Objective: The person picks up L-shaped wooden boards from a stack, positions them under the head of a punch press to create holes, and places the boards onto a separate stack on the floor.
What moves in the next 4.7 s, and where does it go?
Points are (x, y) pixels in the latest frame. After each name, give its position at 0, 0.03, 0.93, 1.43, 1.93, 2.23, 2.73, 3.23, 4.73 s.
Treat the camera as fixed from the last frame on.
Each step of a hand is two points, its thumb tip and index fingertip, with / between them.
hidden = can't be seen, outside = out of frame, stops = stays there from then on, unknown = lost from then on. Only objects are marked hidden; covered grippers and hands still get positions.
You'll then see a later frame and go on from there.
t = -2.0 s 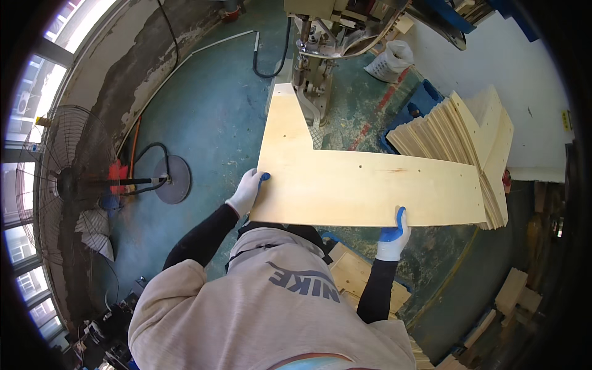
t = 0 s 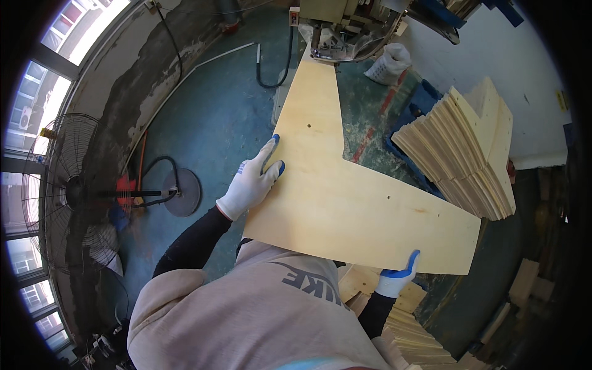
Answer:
L-shaped plywood board: (347, 211) (347, 208) (349, 127) (352, 121) (275, 92) (280, 76) (282, 81) (282, 75) (226, 66)
left hand: (279, 162)/(272, 138) (279, 161)/(271, 135) (286, 83)/(283, 70) (286, 82)/(283, 65) (211, 64)/(211, 56) (223, 47)/(225, 39) (228, 50)/(230, 41) (223, 63)/(220, 49) (177, 63)/(173, 53)
right hand: (419, 249)/(414, 234) (420, 246)/(415, 232) (423, 172)/(417, 163) (427, 168)/(419, 158) (368, 133)/(361, 124) (365, 116)/(361, 112) (363, 124)/(359, 118) (367, 131)/(363, 122) (351, 118)/(347, 113)

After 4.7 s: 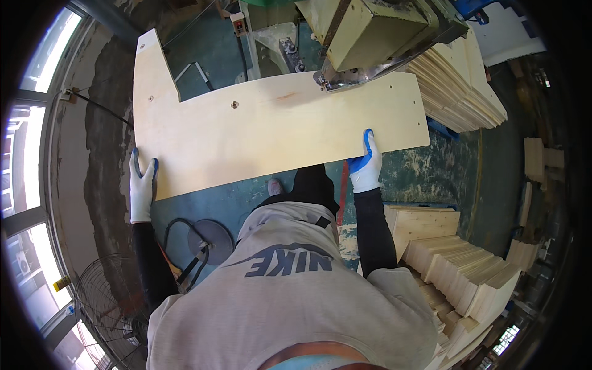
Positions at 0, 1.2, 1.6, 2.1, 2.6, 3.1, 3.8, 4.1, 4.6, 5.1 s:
L-shaped plywood board: (217, 139) (168, 170) (167, 165) (165, 162) (153, 184) (151, 177) (150, 177) (151, 172) (147, 168) (146, 209)
left hand: (153, 161)/(137, 149) (117, 195)/(109, 189) (117, 185)/(110, 180) (113, 183)/(105, 176) (106, 210)/(100, 205) (103, 206)/(97, 201) (105, 210)/(99, 206) (105, 207)/(99, 204) (99, 203)/(94, 199) (95, 237)/(99, 237)
right hand: (372, 133)/(363, 126) (365, 138)/(361, 128) (362, 142)/(363, 135) (361, 139)/(364, 134) (335, 130)/(339, 123) (330, 130)/(328, 126) (306, 132)/(303, 133) (301, 121)/(298, 123) (299, 117)/(295, 119) (303, 177)/(299, 166)

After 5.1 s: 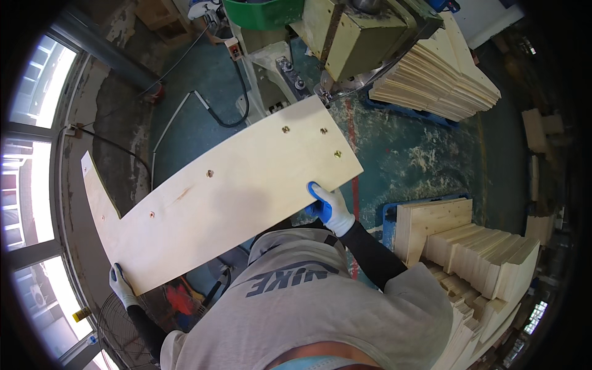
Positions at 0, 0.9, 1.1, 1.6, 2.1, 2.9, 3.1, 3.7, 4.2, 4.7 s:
L-shaped plywood board: (166, 231) (394, 182) (421, 158) (459, 90) (449, 64) (441, 61) (446, 48) (433, 42) (445, 37) (445, 37)
left hand: (115, 265)/(119, 264) (343, 216)/(339, 223) (381, 190)/(373, 202) (435, 81)/(421, 70) (452, 58)/(434, 59) (434, 59)/(425, 60) (440, 45)/(431, 45) (422, 28)/(410, 19) (444, 39)/(435, 29) (438, 174)/(434, 181)
right hand: (317, 181)/(312, 171) (406, 195)/(417, 175) (432, 167)/(438, 154) (475, 99)/(473, 90) (459, 58)/(454, 50) (454, 78)/(449, 76) (456, 65)/(454, 62) (467, 52)/(469, 54) (461, 47)/(462, 47) (446, 107)/(442, 109)

